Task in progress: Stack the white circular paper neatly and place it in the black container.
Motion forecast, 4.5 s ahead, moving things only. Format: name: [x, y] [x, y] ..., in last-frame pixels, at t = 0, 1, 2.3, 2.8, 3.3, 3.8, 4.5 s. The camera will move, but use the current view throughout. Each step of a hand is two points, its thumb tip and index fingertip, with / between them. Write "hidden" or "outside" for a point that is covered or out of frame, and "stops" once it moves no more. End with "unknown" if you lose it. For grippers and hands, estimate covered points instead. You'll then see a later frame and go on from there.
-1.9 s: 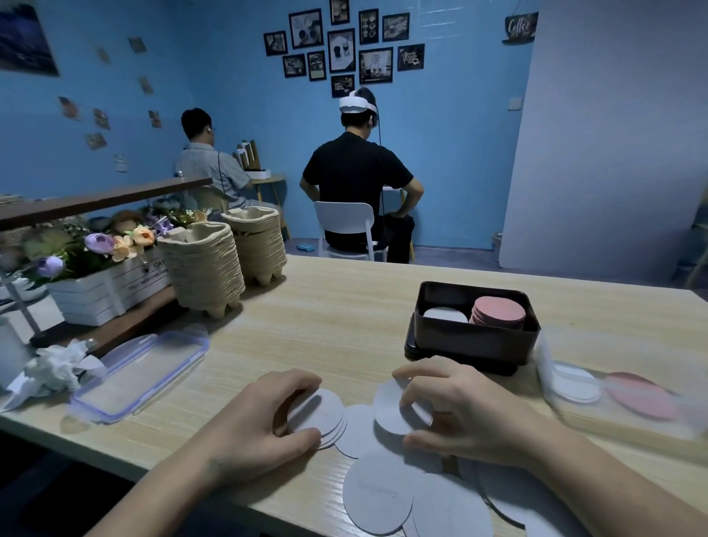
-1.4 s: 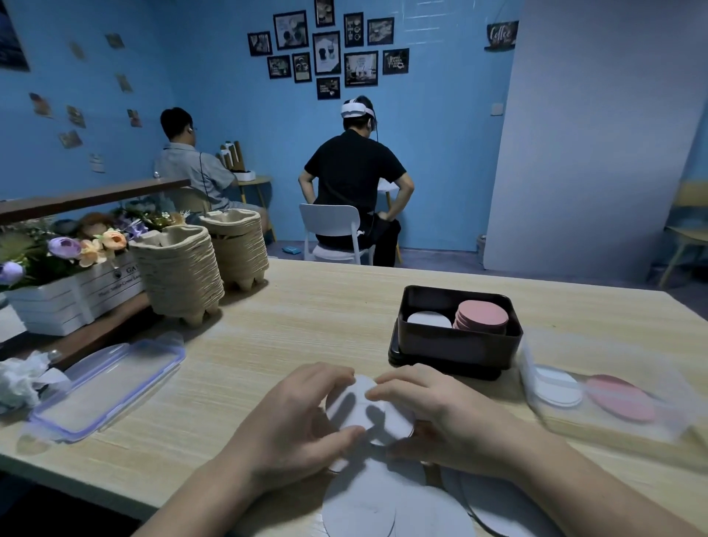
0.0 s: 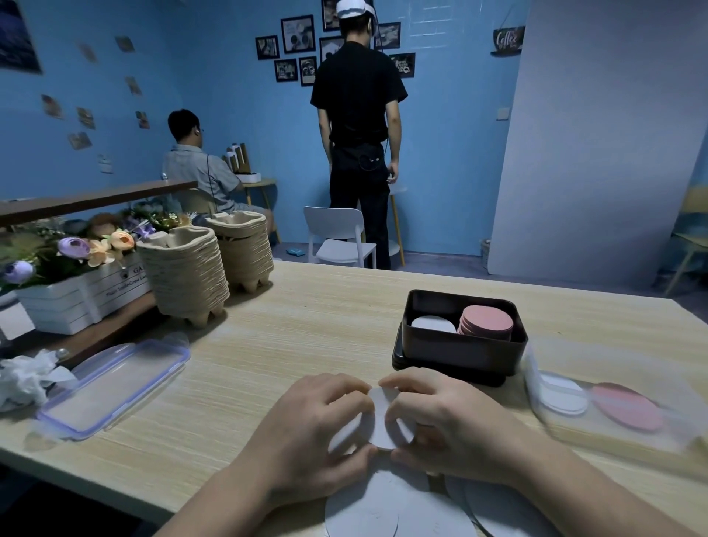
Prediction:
white paper circle: [309, 437] [309, 437] [309, 437] [309, 437] [303, 431] [358, 418] hidden
left hand: [375, 450]/[368, 415] [346, 455]/[341, 409] [378, 448]/[367, 414] [340, 435]/[342, 409] [306, 455]/[310, 405] [368, 446]/[360, 400] [383, 437]/[367, 400]
right hand: [389, 453]/[397, 429] [388, 455]/[378, 406] [391, 453]/[393, 418] [395, 451]/[397, 420] [391, 459]/[394, 424] [391, 451]/[376, 395] [395, 433]/[404, 414]

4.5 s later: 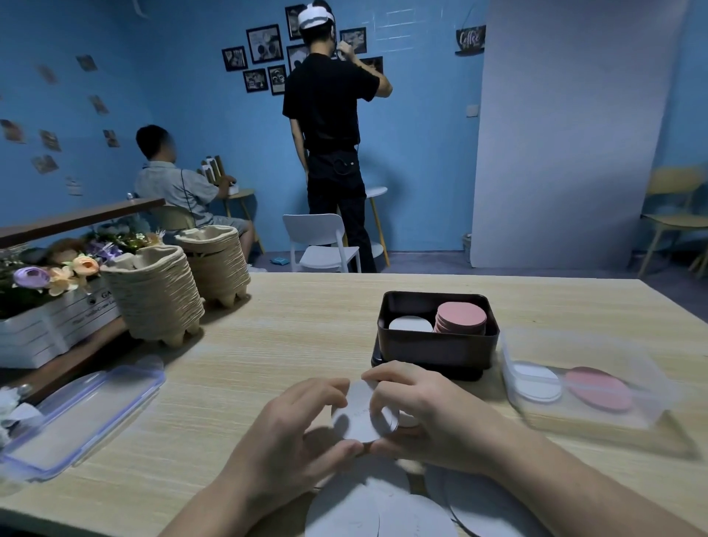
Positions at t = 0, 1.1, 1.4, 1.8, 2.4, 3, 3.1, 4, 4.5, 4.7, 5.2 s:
stack of white paper circles: [365, 411] [371, 418] [374, 415] [377, 424] [367, 417] [365, 422] [365, 425] [394, 364] [416, 294] [409, 304] [405, 322]
white paper circle: [328, 457] [328, 457] [323, 456] [327, 420] hidden hidden hidden hidden hidden hidden hidden
left hand: [362, 444]/[344, 409] [314, 465]/[332, 416] [321, 475]/[333, 428] [329, 445]/[324, 412] [374, 452]/[358, 412] [365, 455]/[352, 425] [364, 458]/[350, 430] [380, 392]/[373, 365] [378, 336]/[382, 322] [377, 345]/[381, 330] [374, 350]/[377, 338]
right hand: [374, 439]/[381, 420] [377, 453]/[388, 425] [381, 452]/[392, 424] [376, 462]/[380, 421] [365, 444]/[370, 414] [368, 459]/[377, 428] [365, 462]/[374, 429] [396, 394]/[403, 366] [416, 313]/[426, 298] [410, 323]/[417, 308] [409, 328]/[415, 324]

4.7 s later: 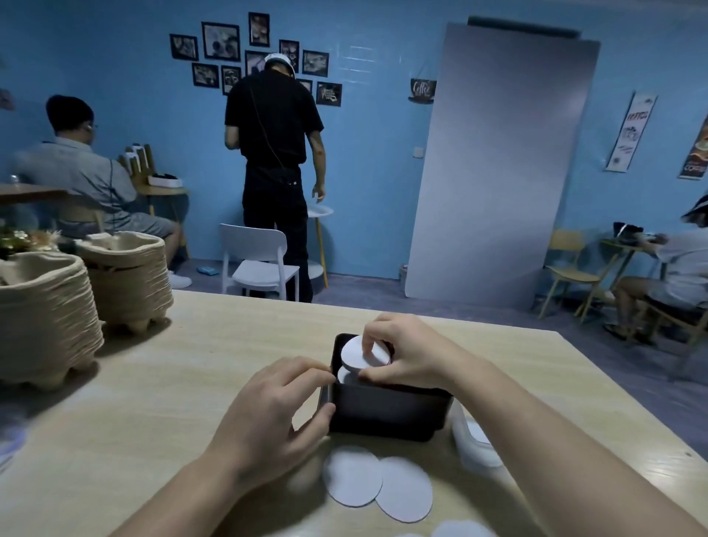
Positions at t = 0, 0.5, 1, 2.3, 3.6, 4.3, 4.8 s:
stack of white paper circles: [365, 353] [356, 370] stops
stack of white paper circles: outside outside outside outside outside outside [321, 531]
left hand: [329, 404]/[334, 385] [325, 410]/[329, 394] [311, 446]/[316, 429] outside outside/[249, 536] outside outside/[305, 533]
right hand: [364, 375]/[372, 357] [360, 377]/[367, 373] [365, 361]/[375, 363] outside outside outside/[313, 511] outside/[336, 529]

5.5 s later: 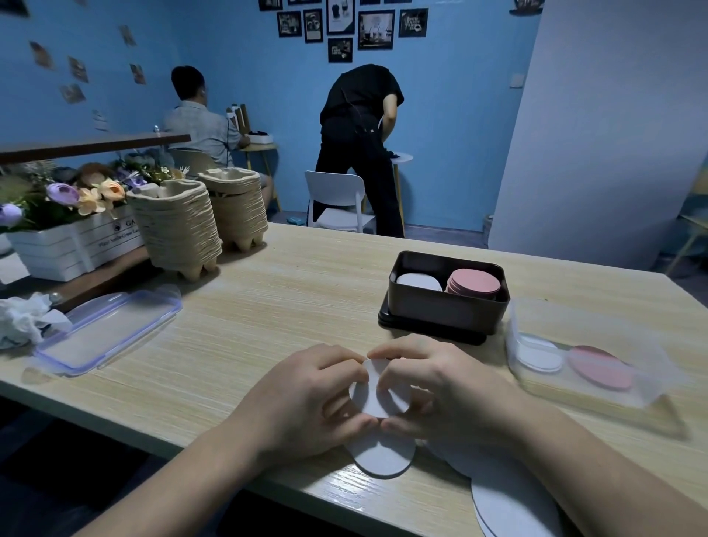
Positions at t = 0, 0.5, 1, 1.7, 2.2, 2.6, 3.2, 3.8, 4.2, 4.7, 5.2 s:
stack of white paper circles: [379, 387] [403, 369] [399, 377] [380, 370] [381, 374] [389, 380] [407, 371] [407, 368] [387, 363] [390, 365] [390, 376]
white paper circle: [383, 447] [381, 444] [363, 381] hidden hidden hidden hidden hidden hidden hidden hidden
white paper circle: hidden hidden [370, 432] [370, 432] [370, 432] [370, 432] [370, 422] [361, 387] hidden hidden hidden
left hand: [374, 423]/[363, 386] [380, 472]/[384, 405] [365, 407]/[357, 363] [372, 397]/[360, 360] [375, 404]/[364, 366] [375, 406]/[368, 370] [370, 446]/[366, 396] [363, 415]/[351, 373] [383, 388]/[370, 355] [380, 393]/[370, 361] [384, 407]/[374, 375]
right hand: [382, 422]/[385, 391] [401, 399]/[409, 380] [392, 412]/[391, 365] [385, 397]/[390, 380] [383, 402]/[389, 378] [387, 410]/[391, 377] [405, 404]/[403, 367] [402, 402]/[396, 362] [394, 393]/[398, 367] [390, 396]/[406, 375] [388, 407]/[393, 374]

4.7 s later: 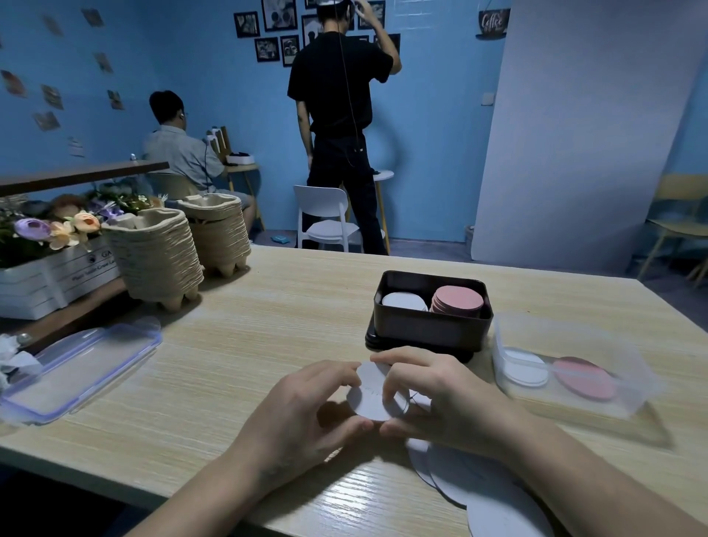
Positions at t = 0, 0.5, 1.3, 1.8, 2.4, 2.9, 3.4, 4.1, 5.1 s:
stack of white paper circles: [378, 391] [379, 402] [440, 382] [440, 384] [433, 384] [426, 378] [426, 383] [424, 391] [428, 270]
left hand: [370, 421]/[358, 388] [375, 435]/[362, 402] [413, 406]/[393, 375] [400, 393]/[377, 372] [408, 396]/[393, 361] [418, 405]/[404, 368] [418, 408]/[405, 388] [419, 421]/[409, 394] [376, 323]/[380, 299]
right hand: [380, 424]/[395, 401] [379, 436]/[382, 400] [433, 414]/[435, 379] [434, 416]/[439, 381] [424, 414]/[420, 370] [426, 407]/[436, 390] [424, 416]/[431, 383] [423, 421]/[433, 401] [431, 291]/[437, 275]

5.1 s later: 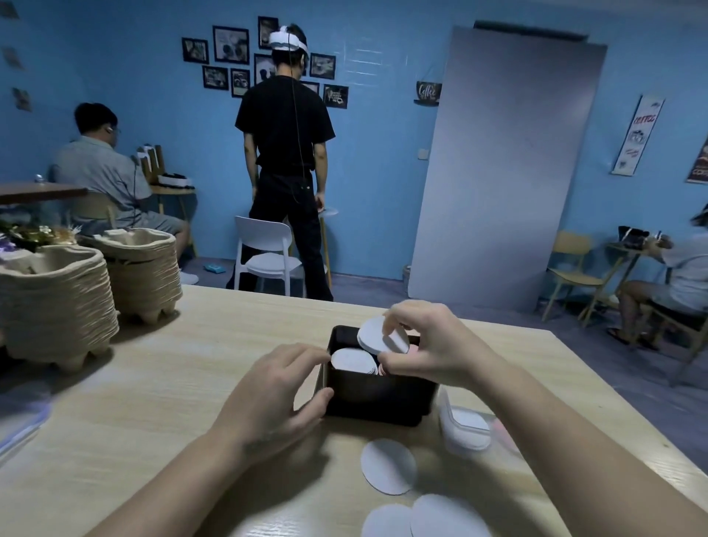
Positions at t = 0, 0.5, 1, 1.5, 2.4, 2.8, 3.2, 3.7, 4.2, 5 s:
stack of white paper circles: [383, 335] [356, 350] [350, 355] stops
white paper circle: [388, 465] [388, 465] [388, 465] [388, 465] [389, 467] [379, 450] [378, 444] [389, 459] [389, 462] [401, 474]
white paper circle: hidden hidden hidden [448, 533] [453, 536] [444, 502] [397, 456] [398, 465] hidden hidden
left hand: [327, 391]/[332, 362] [326, 404]/[333, 371] [327, 406]/[332, 383] [375, 448]/[370, 454] [389, 492]/[395, 436] [384, 473]/[374, 441] [383, 474]/[372, 428] [384, 490]/[372, 453] [387, 499]/[378, 468] [389, 499]/[387, 453]
right hand: [385, 357]/[391, 339] [357, 368]/[363, 354] [356, 358]/[363, 351] [405, 398]/[410, 406] outside/[433, 512] [442, 536]/[439, 489] [391, 491]/[392, 430] [392, 493]/[402, 463] [390, 502]/[400, 471] [398, 515]/[401, 467]

